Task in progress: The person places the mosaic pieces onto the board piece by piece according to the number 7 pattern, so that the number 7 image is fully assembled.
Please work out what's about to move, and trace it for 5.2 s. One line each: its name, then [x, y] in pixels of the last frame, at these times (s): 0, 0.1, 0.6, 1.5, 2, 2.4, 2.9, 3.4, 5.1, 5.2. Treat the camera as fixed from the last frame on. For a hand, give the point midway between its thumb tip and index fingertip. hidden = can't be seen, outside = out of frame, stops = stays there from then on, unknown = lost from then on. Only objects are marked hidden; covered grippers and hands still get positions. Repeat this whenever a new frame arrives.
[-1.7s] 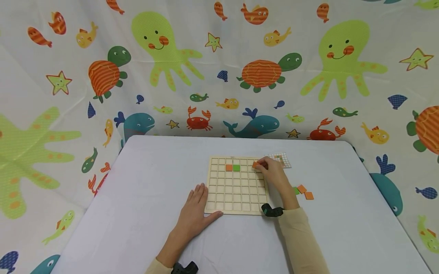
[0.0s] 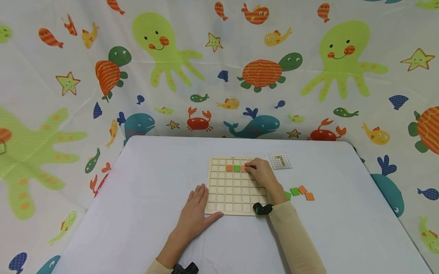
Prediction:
right hand: [241, 168] [241, 168] [241, 168] [246, 169] [251, 170] [255, 172] [261, 174] [268, 179] [283, 199] [283, 199]

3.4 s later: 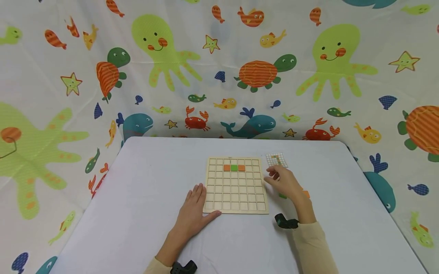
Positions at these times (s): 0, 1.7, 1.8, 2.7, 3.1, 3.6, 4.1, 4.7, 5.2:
green square tile: [283, 196] [283, 193] [283, 194] [280, 189] [277, 185] [272, 180] [264, 176] [255, 173] [247, 175]
right hand: [263, 176] [278, 196] [278, 196] [275, 192] [273, 187] [269, 181] [262, 177] [252, 174] [244, 174]

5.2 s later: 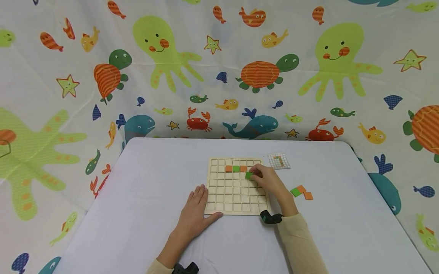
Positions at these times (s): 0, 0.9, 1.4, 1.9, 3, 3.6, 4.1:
right hand: [246, 175] [241, 176] [241, 177] [241, 176] [247, 176] [256, 173] [265, 173]

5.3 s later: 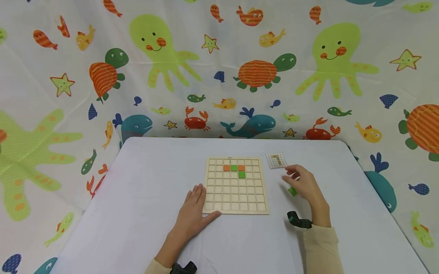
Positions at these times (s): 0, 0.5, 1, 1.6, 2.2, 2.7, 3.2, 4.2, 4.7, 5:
orange square tile: [299, 188] [299, 188] [299, 188] [298, 187] [298, 187] [297, 186] [295, 182] [283, 175] [275, 174] [269, 174]
right hand: [282, 174] [289, 175] [293, 180] [295, 188] [296, 189] [295, 188] [294, 183] [281, 176] [274, 174] [268, 174]

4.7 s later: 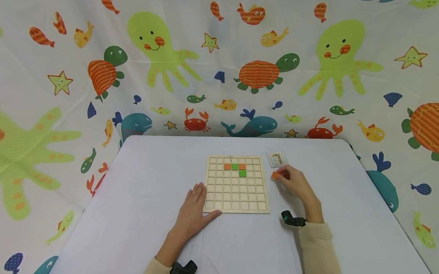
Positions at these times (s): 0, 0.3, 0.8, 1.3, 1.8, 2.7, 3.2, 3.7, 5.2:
orange square tile: [276, 175] [270, 175] [262, 173] [255, 175] [248, 178] [244, 182] stops
right hand: [274, 175] [269, 174] [260, 173] [253, 175] [245, 177] [240, 182] [240, 182] [241, 182] [257, 180]

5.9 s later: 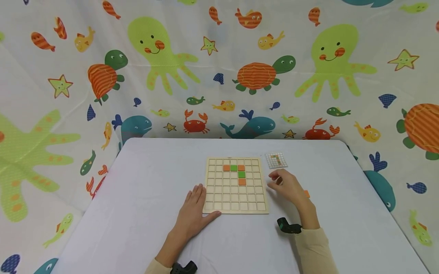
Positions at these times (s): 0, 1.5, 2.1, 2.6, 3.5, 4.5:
green square tile: hidden [292, 191] [292, 190] [291, 189] [284, 184] [273, 182]
right hand: [266, 182] [288, 193] [288, 193] [288, 192] [282, 186] [271, 182]

